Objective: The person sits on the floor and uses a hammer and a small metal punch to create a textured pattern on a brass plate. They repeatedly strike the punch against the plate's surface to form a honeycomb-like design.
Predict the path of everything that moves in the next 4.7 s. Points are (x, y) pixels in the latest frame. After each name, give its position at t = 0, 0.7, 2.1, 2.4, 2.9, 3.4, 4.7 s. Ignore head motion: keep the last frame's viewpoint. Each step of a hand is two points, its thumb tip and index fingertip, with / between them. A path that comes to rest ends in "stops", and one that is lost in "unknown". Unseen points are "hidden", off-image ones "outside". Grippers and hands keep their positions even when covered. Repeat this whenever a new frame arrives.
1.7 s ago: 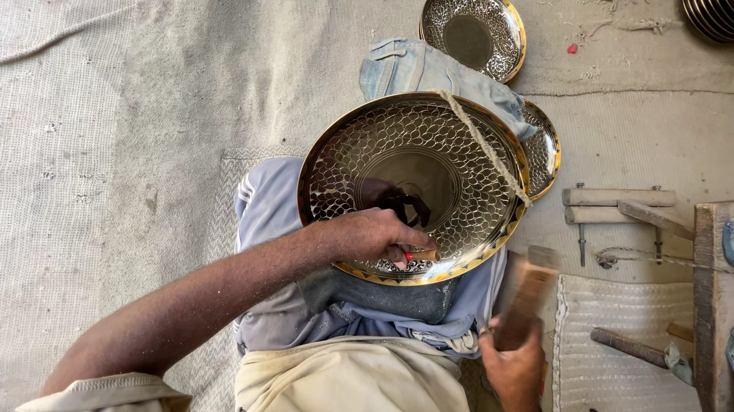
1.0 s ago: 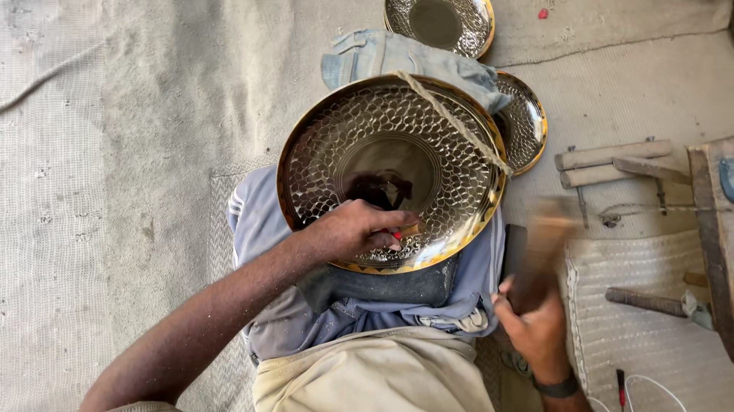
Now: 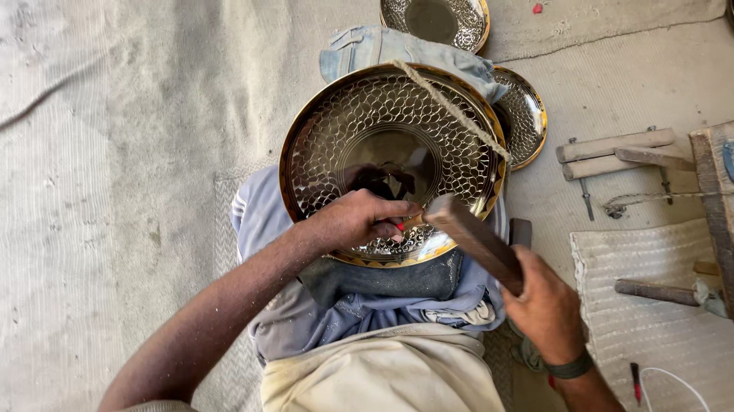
wooden stick mallet: (479, 243) (498, 154) (498, 236) (546, 233) (526, 236) (532, 237) (524, 267)
small punch with red band: (408, 222) (372, 197) (432, 211) (430, 211) (433, 213) (435, 217) (438, 232)
left hand: (398, 237)/(421, 209) (380, 209)/(381, 183) (425, 229)/(445, 196) (423, 228)/(445, 197) (424, 230)/(448, 199) (422, 233)/(452, 205) (421, 244)/(454, 227)
right hand: (503, 280)/(524, 241) (473, 207)/(508, 177) (516, 269)/(539, 234) (517, 273)/(539, 236) (524, 268)/(551, 237) (518, 282)/(542, 251) (510, 294)/(538, 269)

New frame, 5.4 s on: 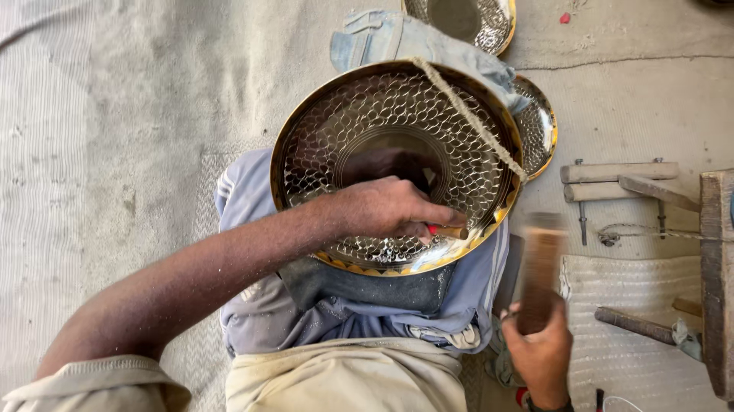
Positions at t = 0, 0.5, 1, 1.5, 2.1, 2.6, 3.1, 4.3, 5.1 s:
wooden stick mallet: (539, 275) (526, 279) (530, 283) (562, 272) (548, 275) (597, 256) (498, 252) (581, 245) (562, 229)
small punch with red band: (446, 231) (450, 234) (448, 236) (450, 230) (416, 199) (418, 225) (418, 221) (415, 220) (407, 215)
left hand: (433, 244)/(470, 222) (431, 248)/(470, 228) (430, 248)/(468, 230) (435, 242)/(471, 218) (418, 220)/(430, 183) (407, 238)/(430, 209) (408, 237)/(433, 206) (407, 237)/(426, 208) (402, 234)/(415, 201)
right hand: (510, 313)/(536, 293) (508, 306)/(539, 283) (506, 308)/(538, 285) (521, 304)/(541, 295) (501, 309)/(527, 289) (516, 280)/(550, 255) (518, 285)/(538, 255) (522, 286)/(546, 250) (531, 287)/(551, 239)

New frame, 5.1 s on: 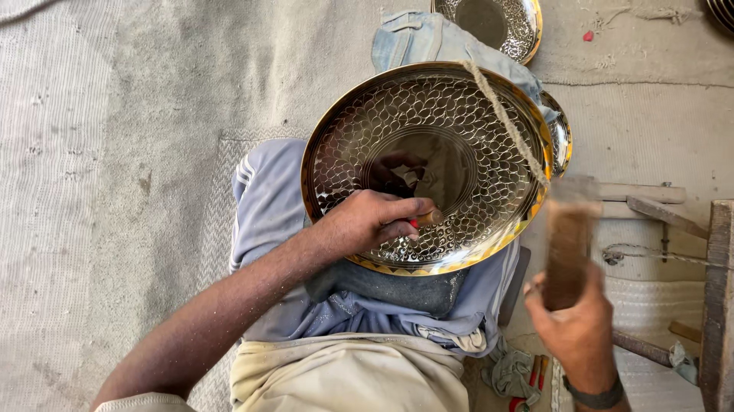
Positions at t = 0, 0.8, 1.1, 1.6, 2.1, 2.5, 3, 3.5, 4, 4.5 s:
wooden stick mallet: (570, 244) (488, 282) (514, 287) (510, 278) (499, 283) (499, 279) (505, 299) (526, 323) (499, 300) (490, 304)
small punch with red band: (422, 220) (432, 241) (433, 240) (435, 238) (434, 240) (436, 241) (431, 260) stops
left hand: (416, 238)/(431, 206) (421, 256)/(451, 233) (423, 255)/(457, 226) (425, 254)/(453, 228) (421, 252)/(452, 228) (422, 253)/(454, 232) (415, 270)/(451, 252) (408, 274)/(443, 261) (417, 268)/(451, 249) (419, 267)/(447, 247)
right hand: (535, 298)/(558, 253) (496, 320)/(521, 297) (500, 318)/(527, 292) (507, 311)/(536, 282) (500, 317)/(530, 290) (508, 316)/(538, 288) (489, 333)/(522, 308) (476, 339)/(505, 313) (491, 327)/(518, 308) (485, 332)/(513, 309)

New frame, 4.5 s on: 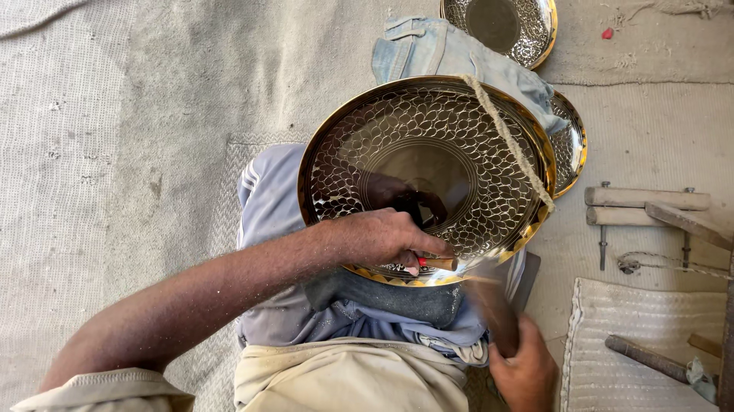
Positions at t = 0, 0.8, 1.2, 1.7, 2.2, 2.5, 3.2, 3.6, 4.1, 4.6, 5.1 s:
wooden stick mallet: (494, 311) (509, 305) (538, 289) (434, 199) (449, 214) (434, 196) (433, 189) (447, 170) (455, 221) (455, 221) (437, 212)
small punch with red band: (436, 263) (435, 263) (358, 215) (351, 230) (353, 232) (354, 229) (354, 229) (354, 226) (356, 228) (357, 225) (356, 219)
left hand: (420, 274)/(450, 255) (420, 271)/(454, 258) (370, 225)/(363, 194) (365, 240)/(349, 216) (366, 242)/(352, 215) (367, 242)/(351, 216) (366, 239)/(350, 214) (365, 238)/(353, 212) (366, 239)/(352, 207) (365, 235)/(356, 209) (366, 233)/(354, 206)
right hand: (488, 340)/(518, 318) (499, 333)/(532, 309) (492, 329)/(529, 299) (479, 245)/(472, 171) (499, 230)/(462, 179) (489, 244)/(464, 173) (486, 231)/(472, 160) (481, 222)/(481, 150) (484, 249)/(466, 181) (491, 252)/(468, 181) (489, 255)/(472, 185)

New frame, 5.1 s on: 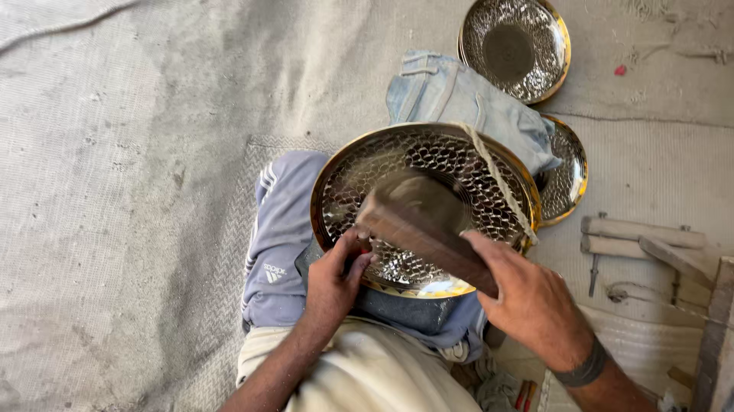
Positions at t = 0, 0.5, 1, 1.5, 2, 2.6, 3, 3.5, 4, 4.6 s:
wooden stick mallet: (438, 246) (452, 231) (453, 235) (444, 243) (538, 263) (474, 282) (459, 264) (473, 257) (485, 262) (488, 259)
small punch with red band: (362, 243) (367, 243) (367, 246) (365, 245) (352, 244) (374, 256) (379, 256) (379, 254) (381, 253) (391, 259)
large patterned brass plate: (425, 211) (425, 211) (425, 211) (425, 211) (426, 217) (414, 220) stops
left hand: (371, 256)/(362, 231) (373, 259)/(367, 230) (374, 259)/(369, 233) (372, 256)/(364, 227) (359, 254)/(352, 231) (382, 270)/(377, 246) (387, 269)/(382, 246) (382, 268)/(380, 241) (382, 266)/(385, 243) (391, 274)/(395, 250)
right hand: (482, 291)/(472, 226) (485, 296)/(480, 232) (481, 292)/(484, 232) (483, 285)/(483, 228) (480, 288)/(530, 270) (484, 323)/(509, 285) (506, 312)/(495, 261) (510, 318)/(503, 269) (521, 330)/(511, 271) (498, 312)/(521, 260)

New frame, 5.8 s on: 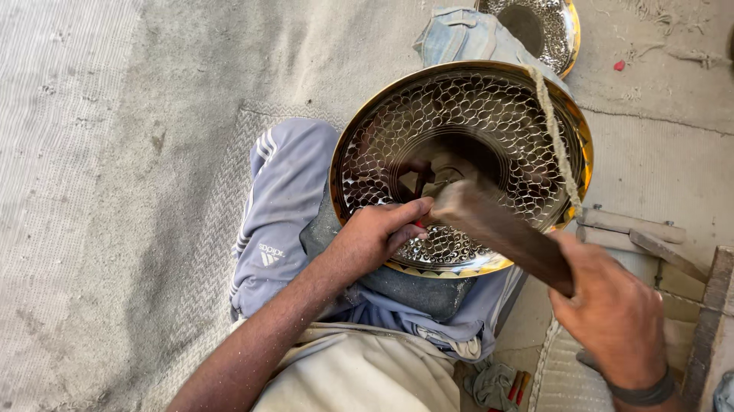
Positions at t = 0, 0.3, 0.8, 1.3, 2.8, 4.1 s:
wooden stick mallet: (508, 237) (509, 248) (499, 258) (532, 293) (516, 287) (527, 308)
small punch with red band: (424, 220) (423, 219) (434, 223) (438, 238) (441, 242) (440, 251)
left hand: (416, 229)/(431, 199) (422, 234)/(431, 203) (428, 241)/(441, 214) (426, 256)/(450, 225) (428, 252)/(454, 227) (426, 265)/(455, 242)
right hand: (547, 284)/(568, 225) (538, 288)/(557, 237) (516, 314)/(539, 264) (494, 319)/(526, 290) (506, 321)/(539, 292) (482, 342)/(511, 314)

